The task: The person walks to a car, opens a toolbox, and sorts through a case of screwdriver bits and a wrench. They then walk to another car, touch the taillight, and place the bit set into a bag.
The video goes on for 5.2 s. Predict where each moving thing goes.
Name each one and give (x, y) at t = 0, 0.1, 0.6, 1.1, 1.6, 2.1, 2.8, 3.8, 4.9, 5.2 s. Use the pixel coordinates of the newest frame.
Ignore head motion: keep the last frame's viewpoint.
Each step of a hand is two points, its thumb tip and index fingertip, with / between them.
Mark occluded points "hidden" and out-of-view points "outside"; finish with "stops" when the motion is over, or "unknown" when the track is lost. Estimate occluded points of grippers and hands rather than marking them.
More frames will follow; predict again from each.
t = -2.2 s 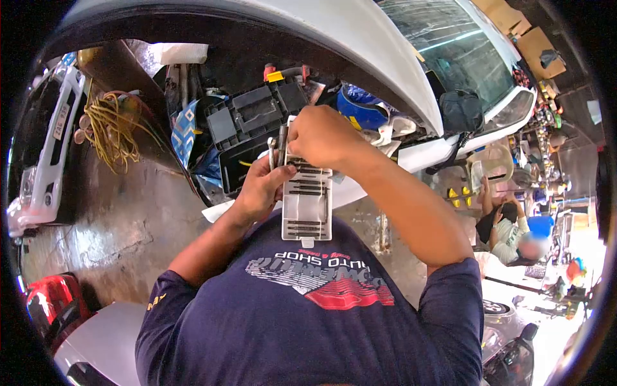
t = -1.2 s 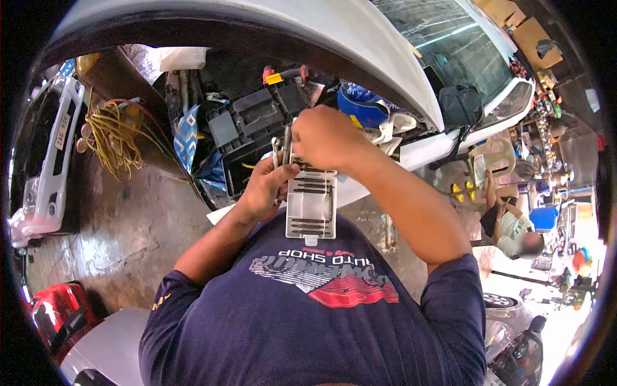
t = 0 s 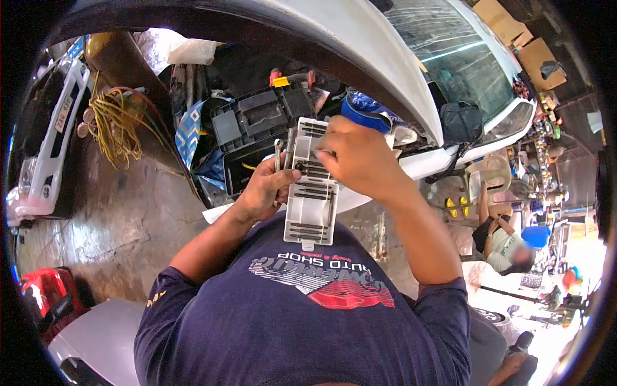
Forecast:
left hand: (297, 169)/(303, 159) (298, 169)/(302, 161) (298, 170)/(306, 159) (299, 169)/(305, 163) (299, 168)/(303, 164) (300, 170)/(302, 169) (300, 170)/(308, 163) (296, 163)/(315, 172) (314, 169)/(322, 163) (311, 169)/(321, 165)
right hand: (325, 150)/(328, 147) (319, 152)/(325, 151) (341, 155)/(346, 151) (356, 156)/(342, 148) (324, 155)/(312, 128) (326, 155)/(317, 142) (328, 152)/(323, 128) (331, 156)/(333, 132) (336, 169)/(334, 134) (339, 199)/(348, 149)

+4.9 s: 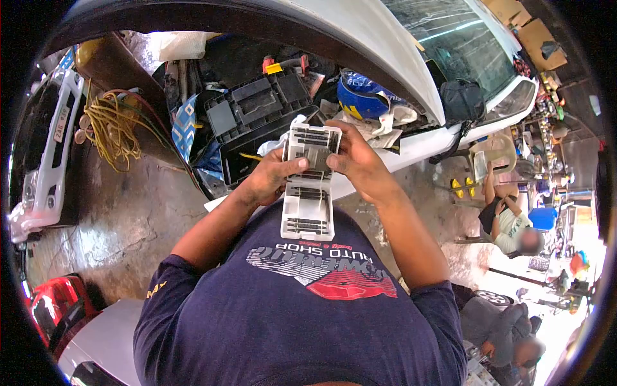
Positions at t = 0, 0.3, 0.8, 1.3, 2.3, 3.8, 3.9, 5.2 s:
left hand: (307, 159)/(317, 151) (304, 158)/(315, 153) (303, 160)/(314, 154) (298, 160)/(310, 156) (288, 173)/(306, 165) (294, 174)/(312, 172) (300, 176)/(313, 172) (275, 182)/(286, 183)
right hand: (328, 158)/(327, 121) (335, 189)/(342, 135) (332, 250)/(312, 223) (327, 240)/(308, 221) (327, 147)/(315, 154) (321, 169)/(320, 158) (322, 171)/(321, 158) (329, 183)/(320, 164)

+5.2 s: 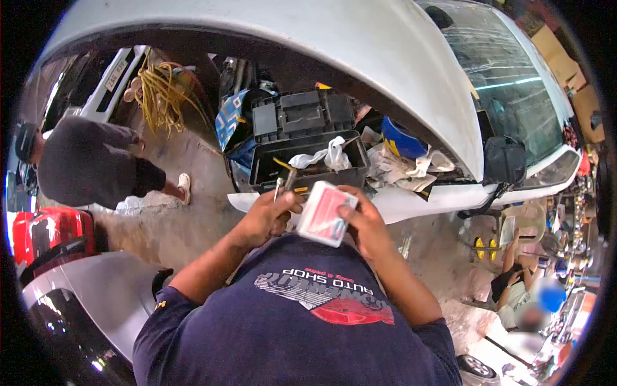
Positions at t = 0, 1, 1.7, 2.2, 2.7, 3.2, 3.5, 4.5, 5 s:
white plastic bit case with red label: (326, 214) (236, 214) (211, 241) (207, 228) (216, 211) (212, 216) (207, 221) (205, 222) (204, 226)
small metal wrench and socket bit: (283, 188) hidden (202, 228) (200, 213) (212, 195) (207, 199) (202, 204) (199, 204) (199, 208)
black toolbox with yellow handle: (307, 142) (307, 142) (294, 146) (291, 141) (288, 155) (293, 158) (293, 159) (296, 164) (284, 162)
left hand: (290, 194)/(301, 199) (232, 206)/(244, 201) (210, 238)/(213, 236) (206, 224)/(208, 223) (215, 208)/(217, 206) (212, 213)/(213, 210) (208, 217)/(210, 215) (205, 217)/(207, 215) (204, 223)/(207, 220)
right hand: (339, 210)/(337, 189) (303, 179)/(307, 159) (285, 100)/(280, 84) (294, 93)/(293, 87) (304, 178)/(301, 148) (330, 160)/(320, 144) (329, 162)/(316, 144) (298, 135)/(298, 128) (295, 144)/(295, 136)

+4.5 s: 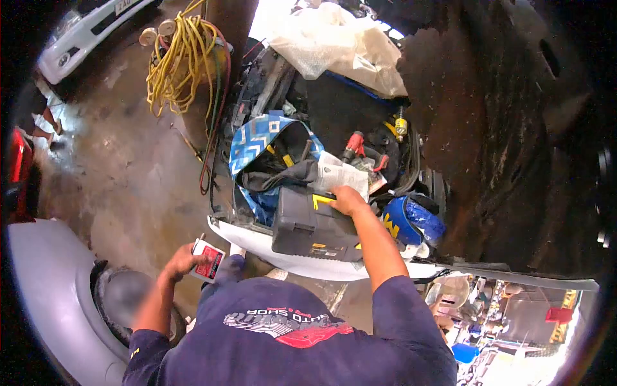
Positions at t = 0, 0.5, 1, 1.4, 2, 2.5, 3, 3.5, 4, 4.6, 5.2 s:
white plastic bit case with red label: (206, 262) (202, 264) (196, 264) (192, 270) (197, 272) (206, 260) (209, 261) (207, 261) (209, 256) (210, 259) (211, 262)
small metal wrench and socket bit: (202, 236) (198, 240) (192, 241) (185, 247) (187, 252) (201, 238) (204, 238) (201, 237) (203, 232) (204, 235) (207, 238)
black toolbox with yellow handle: (318, 224) (318, 225) (353, 188) (355, 113) (335, 93) (342, 95) stops
blue patterned backpack: (273, 162) (273, 162) (273, 162) (273, 162) (273, 162) (274, 173) (277, 178) (277, 178) (277, 174) stops
left hand: (209, 258)/(208, 253) (204, 261)/(204, 256) (200, 262)/(198, 256) (194, 267)/(191, 262) (198, 269)/(193, 266) (209, 259)/(204, 252) (211, 259)/(207, 252) (210, 258)/(206, 252) (212, 253)/(209, 247) (212, 257)/(210, 250) (213, 261)/(212, 254)
right hand: (330, 198)/(332, 189) (338, 213)/(337, 203) (386, 167)/(391, 162) (376, 92)/(375, 84) (329, 107)/(330, 95) (284, 217)/(278, 211) (288, 238)/(286, 232) (292, 233)/(288, 230) (294, 224)/(288, 217) (301, 236)/(293, 221) (296, 171)/(293, 163)

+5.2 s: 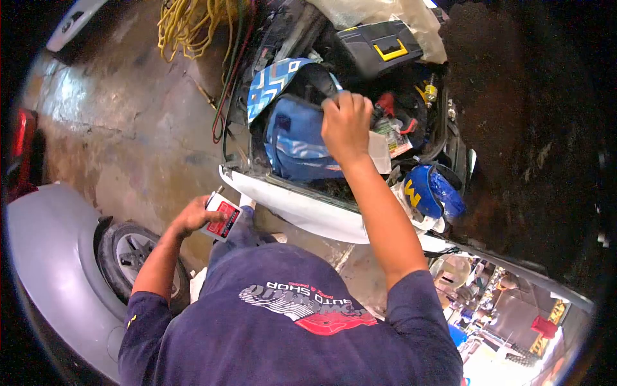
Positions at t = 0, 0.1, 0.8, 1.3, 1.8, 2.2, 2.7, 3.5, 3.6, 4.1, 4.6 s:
white plastic bit case with red label: (222, 217) (225, 219) (349, 340) (320, 384) (356, 382) (384, 367) (439, 335) (475, 283) (475, 277) (493, 243) hidden
small metal wrench and socket bit: (219, 190) (224, 191) (369, 334) (346, 347) (389, 325) (414, 324) hidden hidden hidden (496, 246) hidden
blue patterned backpack: (297, 121) (295, 120) (310, 146) stops
left hand: (225, 215)/(223, 207) (228, 218)/(226, 209) (368, 343)/(360, 335) (361, 351)/(351, 349) (396, 329)/(390, 330) (421, 327)/(417, 327) (443, 333)/(444, 331) (488, 246)/(489, 246) stops
right hand: (327, 121)/(325, 112) (323, 112)/(324, 98) (353, 349)/(355, 333) outside/(329, 382) outside/(366, 382) (394, 374)/(392, 366) (448, 338)/(446, 327) (482, 284)/(479, 279) (482, 277)/(479, 273) (494, 250)/(494, 242) (485, 249)/(485, 240)

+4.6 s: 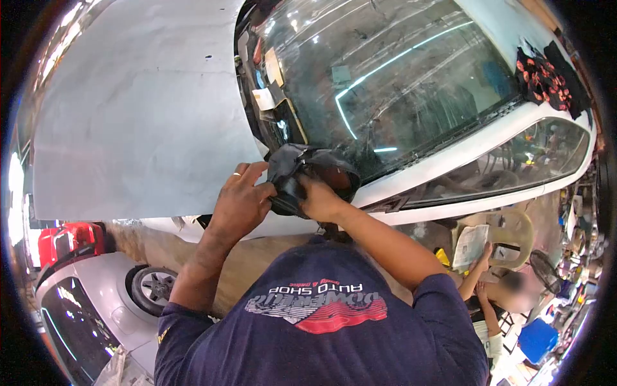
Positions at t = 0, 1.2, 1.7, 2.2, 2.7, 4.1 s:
small metal wrench and socket bit: hidden (371, 230) (321, 264) (221, 321) (179, 320) (94, 244)
left hand: (265, 198)/(269, 191) (292, 219)/(300, 186) (276, 294)/(270, 273) (212, 357)/(203, 348) (195, 350)/(191, 345) (93, 274)/(95, 277)
right hand: (287, 198)/(285, 176) (370, 234)/(368, 218) (327, 272)/(324, 257) (224, 327)/(218, 317) (180, 324)/(180, 318) (94, 246)/(95, 242)

